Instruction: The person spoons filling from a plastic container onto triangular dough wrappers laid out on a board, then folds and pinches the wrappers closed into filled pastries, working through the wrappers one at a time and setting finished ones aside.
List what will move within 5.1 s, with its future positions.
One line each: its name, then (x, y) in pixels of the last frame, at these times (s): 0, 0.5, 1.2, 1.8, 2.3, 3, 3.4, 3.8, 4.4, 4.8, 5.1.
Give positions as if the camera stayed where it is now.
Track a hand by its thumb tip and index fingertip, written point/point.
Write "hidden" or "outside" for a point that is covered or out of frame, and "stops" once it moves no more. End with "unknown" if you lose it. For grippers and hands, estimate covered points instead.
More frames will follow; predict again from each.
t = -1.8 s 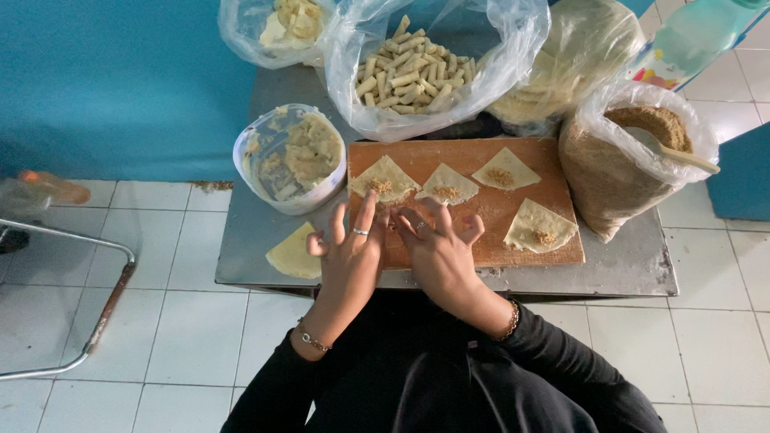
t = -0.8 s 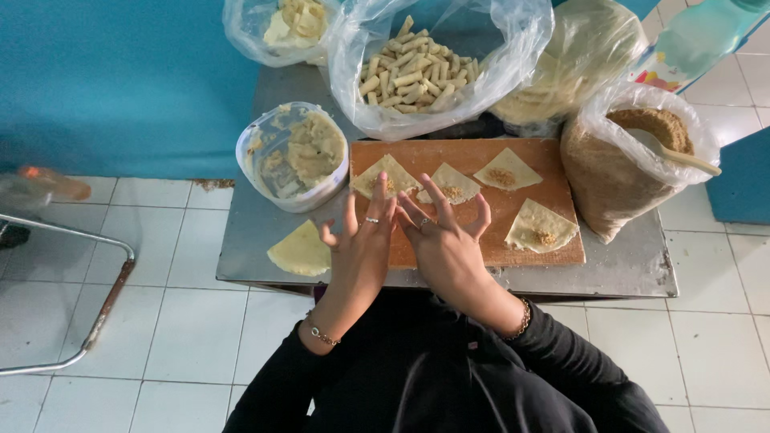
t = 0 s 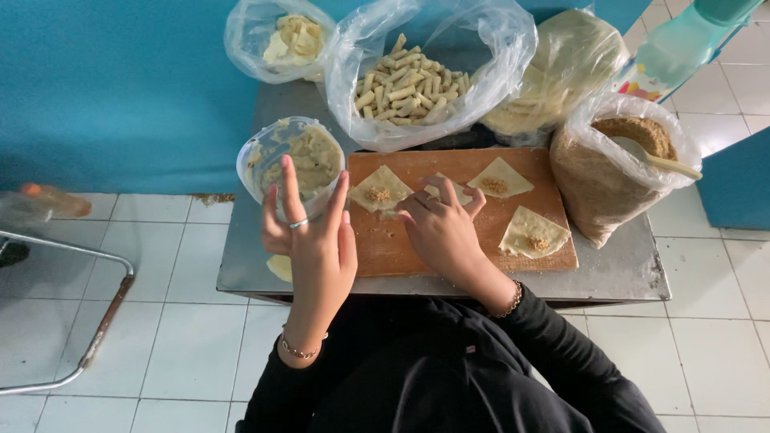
filled dough wrapper: (392, 214) (406, 227) (427, 121) hidden hidden hidden hidden hidden hidden hidden hidden
filled dough wrapper: (533, 236) (533, 236) (533, 236) (533, 236) (535, 236) (528, 241) (525, 241) (519, 233) (517, 242) (517, 234) (516, 233)
left hand: (344, 217)/(348, 176) (383, 230)/(386, 205) (382, 221)/(381, 209) (491, 253)/(478, 238) (507, 251)/(498, 241) (500, 233)/(508, 211) (506, 247)/(518, 228) (501, 248)/(515, 228) (506, 271)/(508, 249) (508, 269)/(506, 245) (509, 252)/(503, 247)
right hand: (403, 219)/(400, 209) (419, 223)/(402, 212) (449, 137)/(443, 105) (562, 220)/(560, 207) (553, 237)/(566, 229) (541, 247)/(554, 221) (533, 254)/(552, 221) (521, 259)/(532, 226) (524, 272)/(530, 244) (529, 251)/(529, 242) (526, 253)/(529, 241)

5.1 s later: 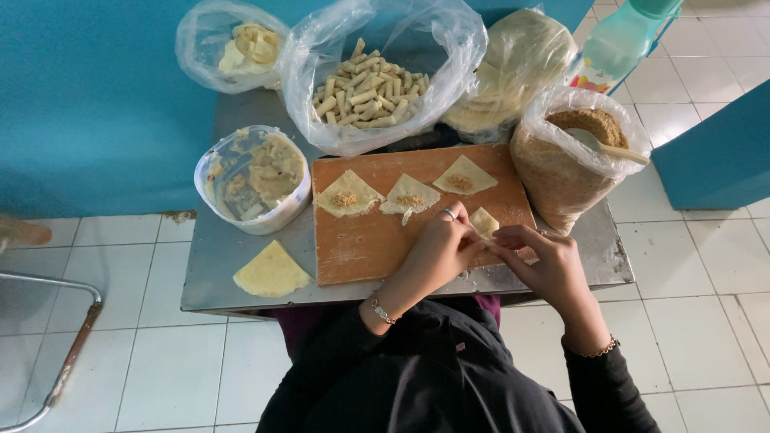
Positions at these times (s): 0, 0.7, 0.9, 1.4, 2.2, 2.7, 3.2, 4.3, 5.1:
filled dough wrapper: (484, 227) (485, 228) (484, 225) (485, 225) (487, 222) hidden hidden (479, 210) (479, 297)
left hand: (483, 247)/(477, 243) (481, 254)/(476, 245) (483, 250)/(474, 243) (468, 250)/(476, 241) (470, 241)/(475, 233) (471, 250)/(472, 243) (467, 252)/(467, 250) (462, 227)/(475, 198) (354, 216)/(359, 203)
right hand: (500, 247)/(501, 235) (498, 254)/(490, 240) (489, 250)/(493, 235) (490, 242)/(492, 233) (491, 240)/(491, 231) (497, 243)/(486, 222) (497, 233)/(490, 217) (487, 222)/(483, 199) (485, 268)/(481, 240)

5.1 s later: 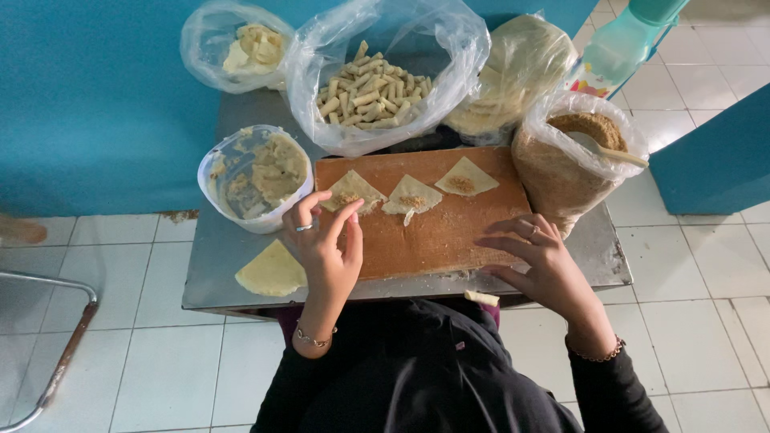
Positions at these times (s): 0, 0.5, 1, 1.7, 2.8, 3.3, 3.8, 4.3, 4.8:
filled dough wrapper: (481, 297) hidden hidden (511, 263) hidden hidden hidden hidden hidden
filled dough wrapper: (353, 192) (353, 192) (353, 192) (353, 192) (351, 195) (356, 198) (364, 213) stops
left hand: (356, 217)/(361, 203) (387, 256)/(401, 239) (386, 261)/(399, 246) (341, 213)/(340, 205) (322, 201)/(317, 191) (328, 207)/(323, 210) (356, 217)/(352, 209) (350, 232)/(362, 208) (364, 243)/(364, 229)
right hand: (485, 270)/(481, 241) (493, 324)/(482, 309) (429, 296)/(425, 280) (539, 269)/(537, 269) (374, 204)/(382, 193) (379, 193)/(380, 187) (376, 217)/(377, 202) (377, 227)/(372, 181) (381, 235)/(355, 187)

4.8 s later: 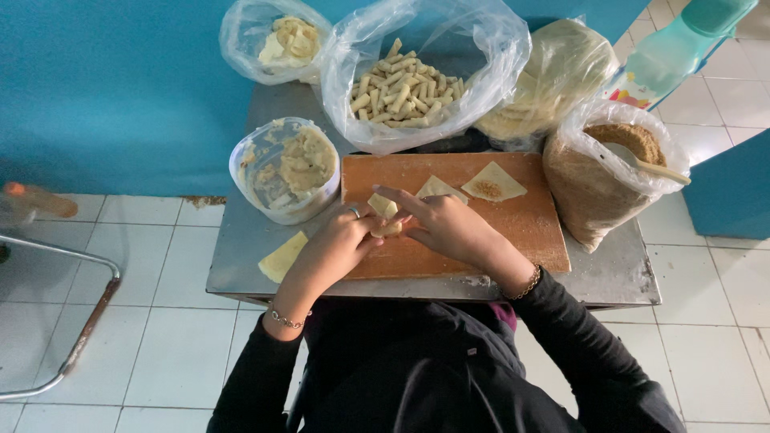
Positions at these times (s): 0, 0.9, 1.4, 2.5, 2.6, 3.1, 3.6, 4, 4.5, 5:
filled dough wrapper: (384, 212) (381, 207) (382, 205) (378, 200) (380, 200) (379, 200) (374, 198) (376, 194) (372, 188) (371, 186)
left hand: (383, 241)/(383, 227) (378, 220)/(374, 215) (378, 232)/(375, 223) (370, 218)/(368, 207) (361, 225)/(368, 214) (369, 222)/(371, 212) (359, 234)/(363, 219) (367, 215)/(371, 188) (358, 218)/(367, 189) (337, 220)/(347, 182)
right hand: (400, 234)/(378, 185) (394, 216)/(394, 200) (405, 228)/(392, 217) (395, 220)/(382, 210) (395, 224)/(382, 211) (399, 227)/(386, 211) (391, 220)/(382, 206) (399, 222)/(385, 193) (398, 212)/(382, 178) (390, 197)/(377, 177)

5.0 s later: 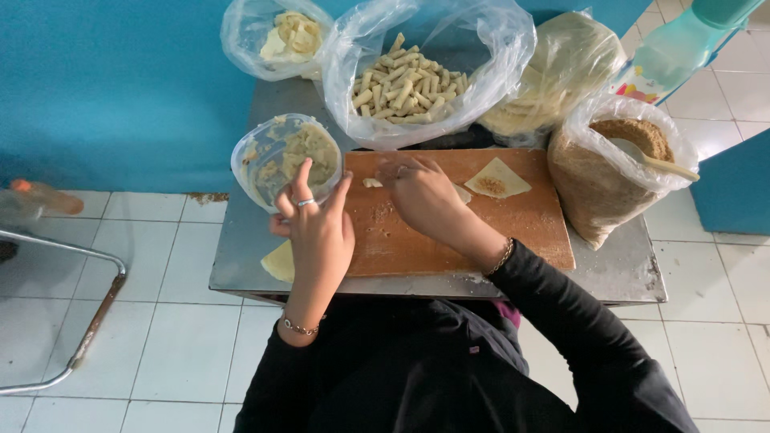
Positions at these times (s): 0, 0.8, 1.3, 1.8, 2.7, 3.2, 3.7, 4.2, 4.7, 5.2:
filled dough wrapper: (374, 183) (440, 110) hidden hidden hidden hidden hidden hidden hidden hidden
filled dough wrapper: (461, 194) (461, 194) (442, 195) (446, 196) (445, 198) (441, 192) (439, 191) (440, 186) (439, 191) (442, 183)
left hand: (340, 217)/(350, 179) (370, 208)/(372, 198) (412, 210)/(412, 209) (424, 205)/(435, 179) (434, 200)/(448, 175) (444, 213)/(433, 201) (437, 218)/(435, 200) (437, 200)/(432, 195) (432, 194)/(431, 185) (431, 200)/(429, 195)
right hand: (393, 193)/(380, 174) (418, 136)/(405, 101) (466, 202)/(478, 192) (465, 198)/(469, 193) (458, 189)/(459, 159) (452, 209)/(445, 172) (452, 199)/(447, 172) (450, 203)/(445, 179) (451, 194)/(450, 188) (448, 206)/(445, 195)

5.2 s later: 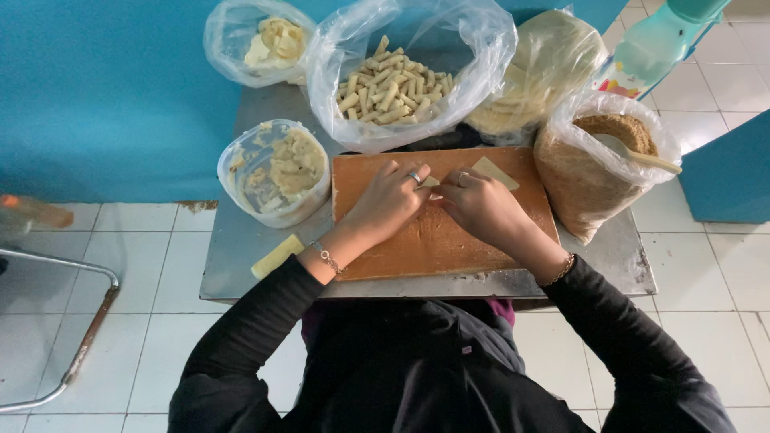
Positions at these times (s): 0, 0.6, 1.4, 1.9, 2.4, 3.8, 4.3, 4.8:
filled dough wrapper: (431, 184) (429, 182) (426, 181) (429, 181) hidden (399, 163) hidden hidden
left hand: (422, 201)/(420, 195) (420, 194)/(417, 191) (419, 191)/(423, 187) (413, 193)/(416, 184) (415, 187)/(412, 184) (363, 191)/(373, 169) (429, 195)/(426, 196) (457, 185)/(448, 180)
right hand: (439, 206)/(436, 195) (434, 199)/(439, 190) (438, 194)/(437, 192) (438, 192)/(434, 185) (439, 187)/(435, 180) (418, 172)/(419, 159) (468, 106)/(460, 94) (509, 185)/(518, 179)

